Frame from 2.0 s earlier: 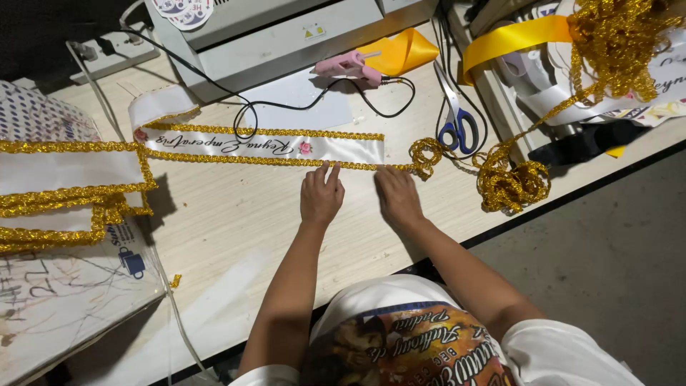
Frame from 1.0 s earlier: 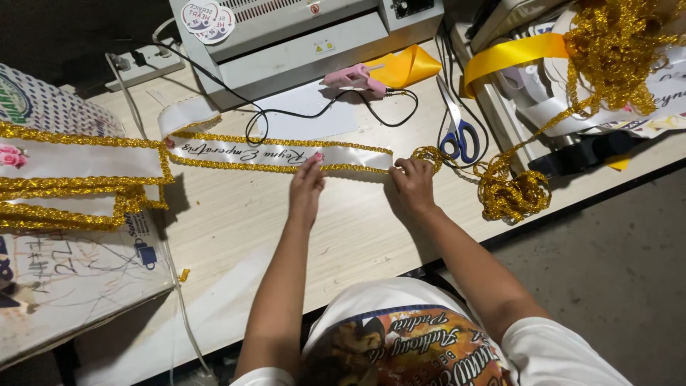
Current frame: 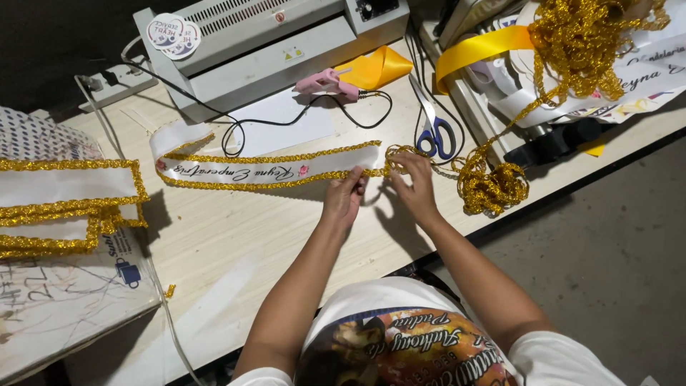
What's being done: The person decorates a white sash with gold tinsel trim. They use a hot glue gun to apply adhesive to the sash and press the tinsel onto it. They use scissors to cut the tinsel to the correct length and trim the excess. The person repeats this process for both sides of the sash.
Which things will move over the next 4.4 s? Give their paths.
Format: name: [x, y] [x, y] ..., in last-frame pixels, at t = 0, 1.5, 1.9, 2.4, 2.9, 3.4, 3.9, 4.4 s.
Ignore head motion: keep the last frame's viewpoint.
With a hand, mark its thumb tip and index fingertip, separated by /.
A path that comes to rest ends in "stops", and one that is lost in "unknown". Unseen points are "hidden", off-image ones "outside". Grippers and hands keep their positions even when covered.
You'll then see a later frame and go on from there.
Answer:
white sash with gold trim: [241, 174] [263, 162] [278, 158] [288, 161] [326, 153] [320, 183] [313, 187] [300, 188]
loose gold tinsel trim: [488, 182] [493, 188] [487, 196] [486, 198] [494, 196] [485, 191] [481, 193] [470, 187]
left hand: [358, 168]/[359, 172] [296, 158]/[304, 153] [247, 164]/[254, 157] [189, 183]/[197, 169] [182, 185]/[187, 180] [190, 213]/[198, 200] [190, 224]/[195, 216] [173, 220]/[168, 236]
right hand: [391, 174]/[392, 163] [401, 175]/[405, 175] [433, 166]/[436, 166] [473, 145]/[475, 144] [531, 126]/[535, 124] [489, 141]/[490, 139] [469, 149]/[473, 152] [453, 144]/[458, 145]

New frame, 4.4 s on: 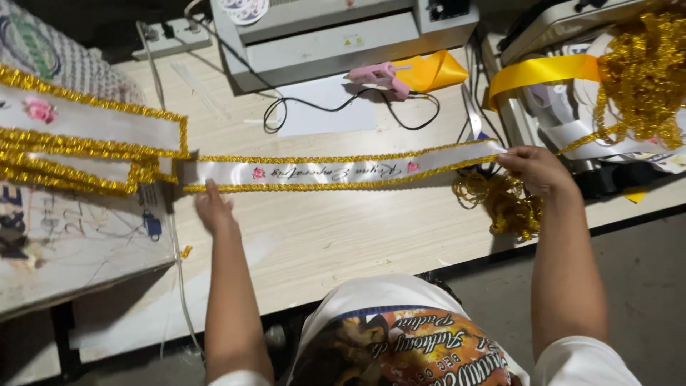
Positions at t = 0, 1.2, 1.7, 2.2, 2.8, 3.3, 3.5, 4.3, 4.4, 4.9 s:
white sash with gold trim: [338, 173] [340, 163] [345, 161] [344, 164] [342, 161] [344, 162] [346, 161] [349, 169] stops
blue-handled scissors: [475, 121] [475, 121] [475, 121] [477, 132] [501, 119] [481, 121] [488, 121] [455, 201] [452, 193] [446, 175]
loose gold tinsel trim: [509, 204] [535, 204] [538, 205] [548, 209] [542, 206] [545, 206] [550, 205] [539, 209] stops
left hand: [209, 180]/[199, 194] [415, 154]/[418, 158] [420, 165]/[419, 163] [414, 157]/[414, 157] [435, 161]/[435, 157] [439, 171]/[444, 164] [437, 171]/[442, 165] [413, 117]/[414, 122] [413, 117]/[414, 116] [414, 115]/[432, 116]
right hand: [501, 157]/[504, 160] [450, 163]/[438, 159] [438, 175]/[436, 162] [467, 153]/[483, 147] [466, 158]/[480, 141] [454, 156]/[469, 141] [458, 151]/[476, 137] [463, 255]/[429, 216] [460, 246]/[426, 208] [455, 236]/[420, 195]

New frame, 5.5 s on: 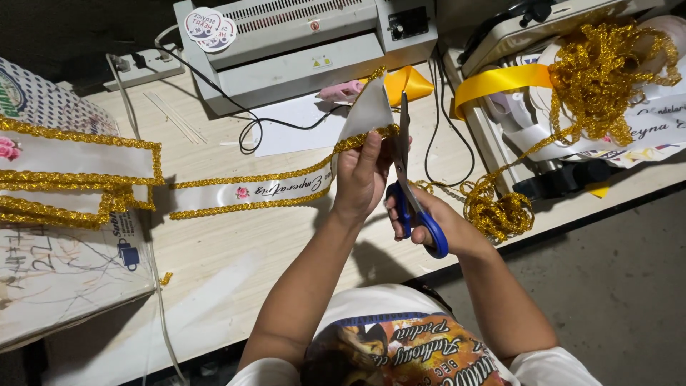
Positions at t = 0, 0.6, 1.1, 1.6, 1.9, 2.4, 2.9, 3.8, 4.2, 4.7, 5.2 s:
white sash with gold trim: [309, 183] [309, 187] [311, 191] [311, 197] [311, 199] [310, 199] [313, 200] [313, 197] [318, 198] [341, 180] [337, 183]
blue-handled scissors: [404, 184] [405, 182] [409, 182] [410, 178] [411, 179] [458, 147] [445, 148] [440, 146] stops
left hand: [373, 136]/[391, 129] [378, 140]/[386, 135] [387, 146]/[390, 135] [389, 149]/[397, 143] [392, 149]/[398, 140] [392, 157]/[400, 157] [401, 166]/[406, 160] [406, 165]/[411, 165] [396, 199]/[403, 195] [303, 208]/[306, 210] [276, 198]/[273, 193]
right hand: [420, 238]/[387, 204] [421, 236]/[394, 212] [431, 234]/[399, 209] [431, 228]/[402, 207] [431, 228]/[399, 203] [438, 168]/[464, 154] [443, 163]/[454, 159] [427, 162]/[422, 160] [450, 160]/[450, 162] [493, 151]/[491, 153] [454, 136]/[457, 135]

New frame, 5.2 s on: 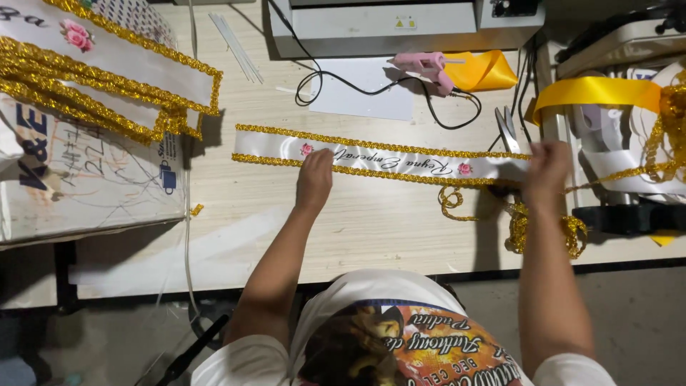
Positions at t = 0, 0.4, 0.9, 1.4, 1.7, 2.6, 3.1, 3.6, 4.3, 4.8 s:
white sash with gold trim: [388, 161] [370, 149] [356, 154] stops
pink hot glue gun: [426, 66] [426, 66] [423, 78] [432, 93] [398, 146] [370, 150] [370, 148] [368, 151] [427, 109] [432, 91]
left hand: [332, 159]/[330, 154] [346, 150]/[345, 139] [344, 151]/[347, 145] [344, 152]/[347, 146] [346, 152]/[346, 149] [345, 151]/[344, 150] [345, 151]/[345, 150] [345, 151]/[346, 151] [343, 155]/[343, 149] [333, 164]/[332, 153]
right hand: [538, 146]/[542, 147] [445, 108]/[451, 104] [428, 90]/[438, 85] [431, 112]/[433, 102] [402, 160]/[405, 158] [377, 163]/[390, 165] [376, 163]/[388, 164] [376, 165]/[393, 172] [432, 125]/[434, 119] [433, 108]/[434, 104]

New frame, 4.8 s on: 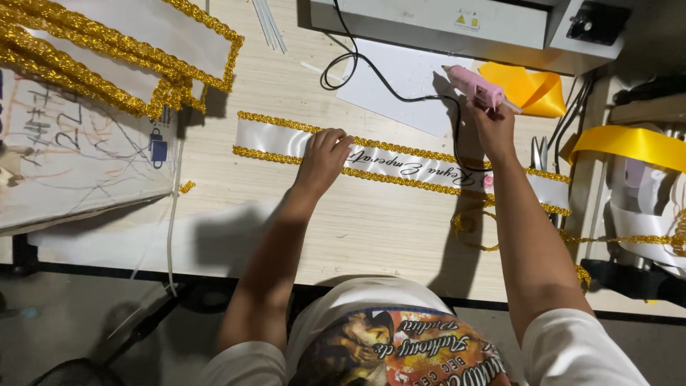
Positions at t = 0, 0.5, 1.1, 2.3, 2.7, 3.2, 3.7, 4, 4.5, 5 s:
right hand: [470, 104]/[472, 100] [394, 158]/[390, 142] [391, 175]/[395, 149] [371, 166]/[367, 144] [371, 169]/[367, 142] [374, 168]/[373, 143] [370, 168]/[366, 143] stops

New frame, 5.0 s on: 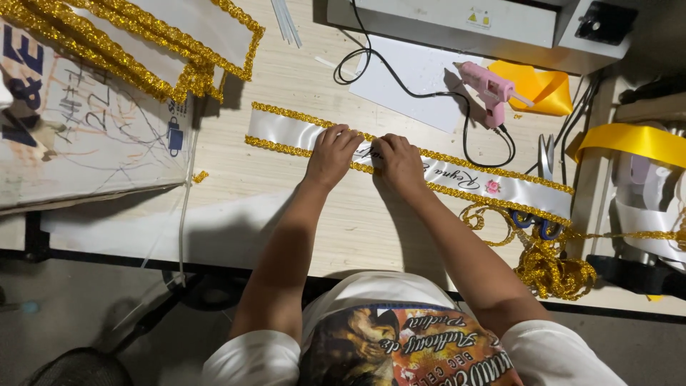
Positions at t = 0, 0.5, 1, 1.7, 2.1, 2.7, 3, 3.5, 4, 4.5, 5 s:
white sash with gold trim: [421, 168] [421, 168] [421, 168] [421, 168] [428, 177] [433, 207] [425, 210] [475, 272] [469, 202] [449, 207] [397, 156]
left hand: [351, 147]/[361, 136] [351, 147]/[360, 136] [351, 147]/[361, 136] [351, 145]/[359, 134] [325, 128]/[328, 118] [270, 136]/[247, 126] [267, 128]/[243, 113] [287, 119]/[251, 85] [296, 81]/[250, 29] [297, 84]/[239, 37] [217, 59]/[184, 37]
right hand: [380, 167]/[375, 142] [380, 167]/[375, 142] [383, 162]/[379, 143] [406, 143]/[408, 141] [468, 172]/[464, 173] [480, 189]/[474, 189] [481, 191]/[479, 192] [488, 183]/[488, 182] [554, 141]/[566, 118] [379, 159]/[383, 145] [534, 188]/[529, 187]

